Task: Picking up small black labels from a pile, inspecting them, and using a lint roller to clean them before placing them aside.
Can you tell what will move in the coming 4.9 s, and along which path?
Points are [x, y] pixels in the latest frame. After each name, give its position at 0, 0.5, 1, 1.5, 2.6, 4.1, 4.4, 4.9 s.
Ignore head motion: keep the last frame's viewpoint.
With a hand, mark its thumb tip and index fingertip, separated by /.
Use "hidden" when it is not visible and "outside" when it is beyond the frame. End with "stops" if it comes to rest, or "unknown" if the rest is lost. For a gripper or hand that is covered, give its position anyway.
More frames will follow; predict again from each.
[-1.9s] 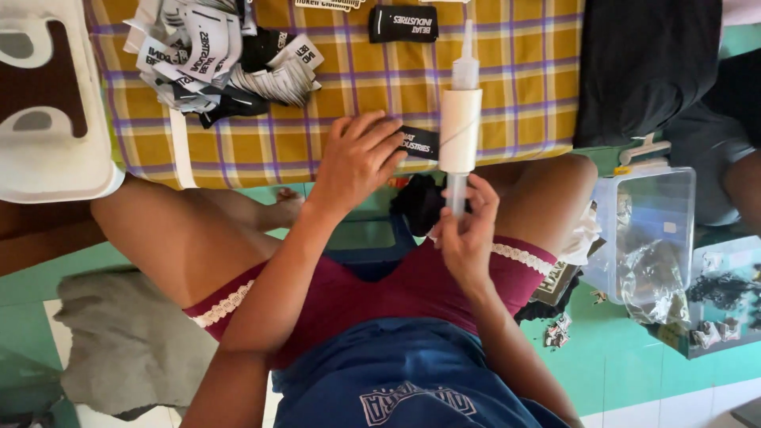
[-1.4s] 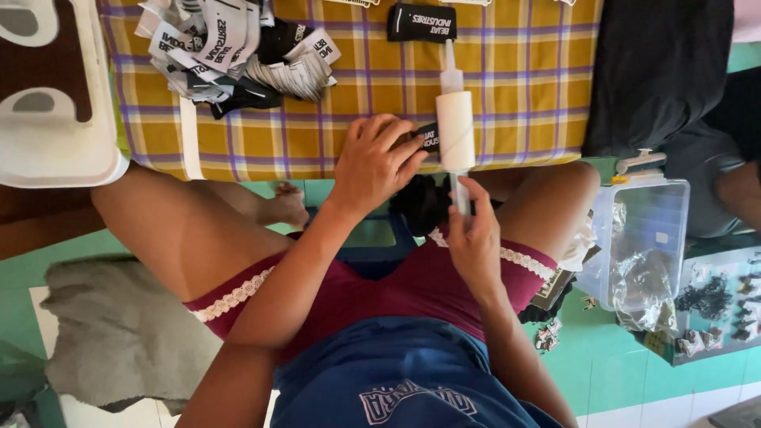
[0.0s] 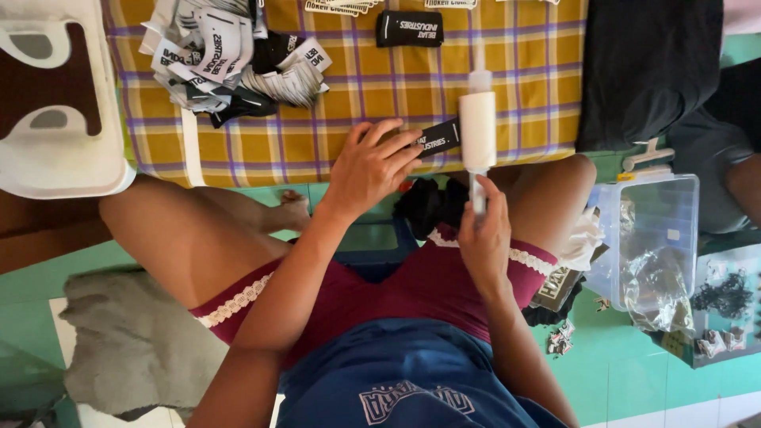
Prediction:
white lint roller with syringe handle: [478, 131] [484, 138] [432, 126] [433, 125] [490, 138] [486, 124] [492, 129] [502, 126]
small black label: [433, 140] [422, 130] [412, 130] [412, 129] [411, 129] [397, 125] [412, 114] [423, 133]
left hand: [425, 160]/[418, 153] [418, 151]/[414, 142] [416, 152]/[408, 108] [414, 154]/[404, 108] [404, 123]/[398, 118] [394, 134]/[395, 109] [412, 117]/[415, 106] [410, 143]/[416, 148]
right hand: [471, 205]/[478, 179] [468, 214]/[480, 187] [440, 205]/[442, 172] [441, 208]/[439, 175] [478, 209]/[491, 183] [478, 200]/[498, 166] [487, 203]/[509, 169] [492, 201]/[515, 169]

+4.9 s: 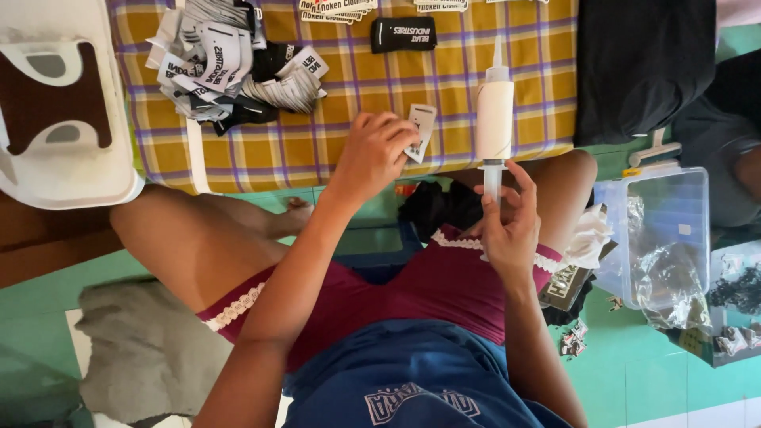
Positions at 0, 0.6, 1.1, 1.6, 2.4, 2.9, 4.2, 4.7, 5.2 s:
white lint roller with syringe handle: [495, 121] [472, 122] [441, 118] [422, 121] [498, 118] [504, 140] [522, 136] [522, 134] [513, 135]
small black label: [419, 132] [417, 139] [405, 142] [395, 145] [402, 134] [407, 143] [446, 45] [418, 33] hidden
left hand: [406, 142]/[412, 147] [413, 144]/[413, 141] [398, 153]/[398, 154] [389, 147]/[384, 143] [390, 146]/[392, 143] [402, 162]/[407, 156] [429, 33]/[430, 30] [395, 30]/[392, 32] [245, 93]/[230, 59]
right hand: [488, 195]/[510, 162] [473, 198]/[490, 163] [448, 194]/[469, 169] [432, 194]/[440, 183] [481, 195]/[495, 184] [489, 191]/[502, 186] [502, 190]/[513, 184] [502, 190]/[512, 184] [492, 189]/[506, 181]

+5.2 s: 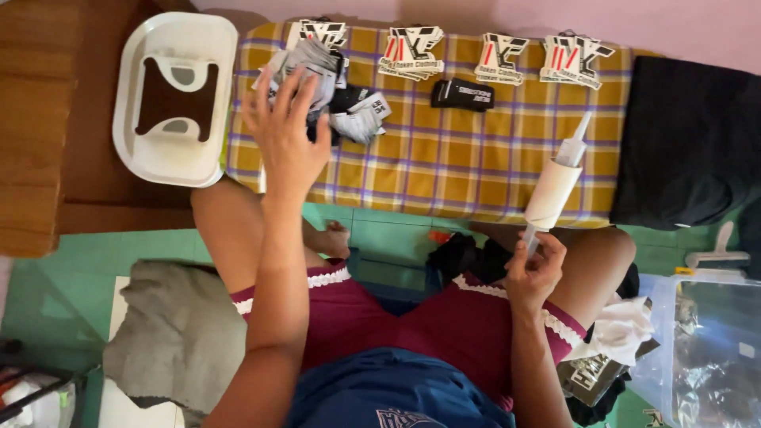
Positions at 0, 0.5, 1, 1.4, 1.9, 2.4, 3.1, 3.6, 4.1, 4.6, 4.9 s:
white lint roller with syringe handle: [552, 195] [548, 195] [549, 192] [544, 191] [465, 180] [466, 183] [474, 185] [519, 189] [479, 181] [497, 184] [496, 189]
small black label: hidden hidden [445, 173] [442, 172] [437, 176] [437, 180] [443, 181] [446, 177] [455, 190] stops
left hand: [325, 114]/[322, 87] [306, 118]/[309, 115] [448, 166]/[441, 153] [429, 167]/[427, 164] [435, 196]/[435, 194] [433, 195]/[440, 195] [437, 195]/[441, 197] [445, 209]/[445, 192] [453, 192]/[448, 156] [452, 190]/[445, 154] [449, 192]/[460, 174]
right hand: [523, 242]/[539, 237] [521, 241]/[534, 236] [522, 238]/[535, 234] [515, 241]/[529, 236] [458, 242]/[466, 221] [461, 245]/[470, 222] [469, 247]/[478, 223] [500, 251]/[513, 227] [465, 246]/[478, 214] [474, 252]/[488, 221] [477, 253]/[490, 222]

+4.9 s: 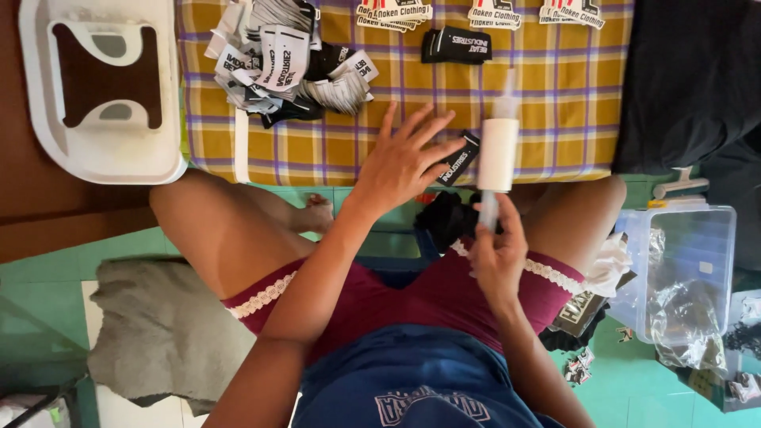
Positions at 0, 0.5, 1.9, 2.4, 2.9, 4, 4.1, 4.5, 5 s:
white lint roller with syringe handle: [498, 156] [517, 146] [499, 148] [484, 153] [542, 151] [471, 145] [496, 139] [473, 151] [530, 146]
small black label: [458, 158] [443, 143] [454, 149] [452, 150] [458, 153] [445, 150] [456, 148] [448, 150] [447, 140]
left hand: [448, 164]/[460, 143] [433, 157]/[432, 142] [443, 168]/[441, 157] [444, 170]/[442, 157] [447, 152]/[446, 131] [434, 154]/[431, 150] [436, 153]/[431, 148] [436, 154]/[431, 148] [440, 169]/[444, 161]
right hand: [481, 225]/[494, 192] [493, 220]/[512, 189] [486, 224]/[498, 187] [476, 228]/[486, 192] [510, 225]/[532, 193] [477, 224]/[480, 188] [487, 224]/[495, 187] [475, 231]/[481, 197] [505, 231]/[523, 196]

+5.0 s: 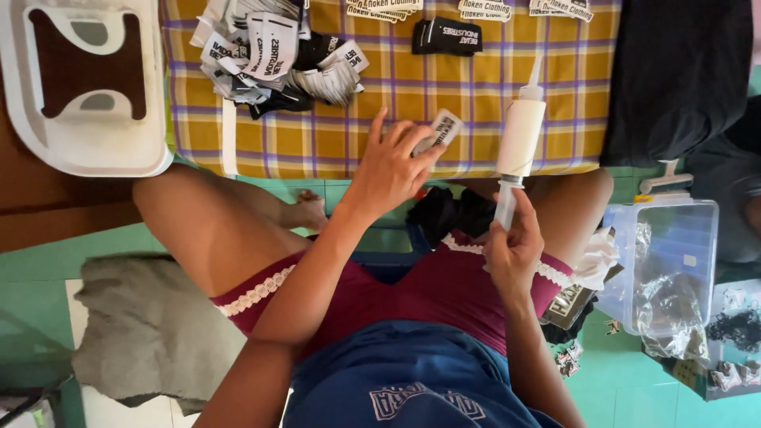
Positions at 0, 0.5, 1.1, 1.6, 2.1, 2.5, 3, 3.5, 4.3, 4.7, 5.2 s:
white lint roller with syringe handle: [520, 139] [476, 139] [493, 130] [459, 130] [491, 132] [494, 129] [558, 130] [567, 125] [570, 125] [569, 121] [581, 105]
small black label: [438, 133] [434, 144] [434, 144] [429, 130] [436, 132] [433, 131] [440, 173] [438, 114] [441, 111] [470, 40] hidden
left hand: [431, 162]/[435, 155] [427, 150]/[429, 135] [428, 157]/[434, 150] [432, 149]/[430, 129] [427, 149]/[430, 129] [427, 150]/[429, 134] [430, 166]/[431, 166] [431, 114]/[438, 94] [462, 91]/[466, 90] [460, 20]/[460, 14] [458, 66]/[451, 46]
right hand: [496, 224]/[513, 189] [464, 225]/[475, 187] [481, 218]/[491, 183] [455, 218]/[462, 179] [471, 219]/[482, 183] [490, 221]/[498, 181] [519, 192]/[547, 170] [534, 188]/[561, 164] [535, 187]/[559, 166] [534, 187]/[559, 165] [548, 182]/[577, 145]

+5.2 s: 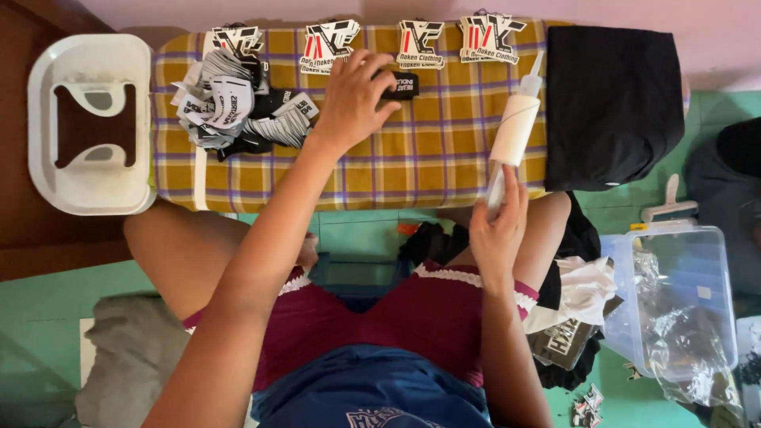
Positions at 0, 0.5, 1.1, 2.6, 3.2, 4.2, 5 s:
white lint roller with syringe handle: [514, 131] [528, 115] [514, 115] stops
stack of black labels: [395, 86] [399, 86] [400, 118] [337, 159] [342, 155] [333, 148] [361, 163]
left hand: [401, 103]/[392, 87] [394, 107]/[393, 83] [390, 138]/[386, 121] [322, 138]/[326, 146] [329, 137]/[342, 140] [318, 128]/[328, 136] [345, 161]/[345, 160]
right hand: [486, 201]/[507, 166] [497, 174]/[522, 146] [411, 128]/[436, 99] [328, 160]/[330, 129] [325, 155]/[326, 138] [310, 185]/[317, 152] [357, 158]/[358, 141]

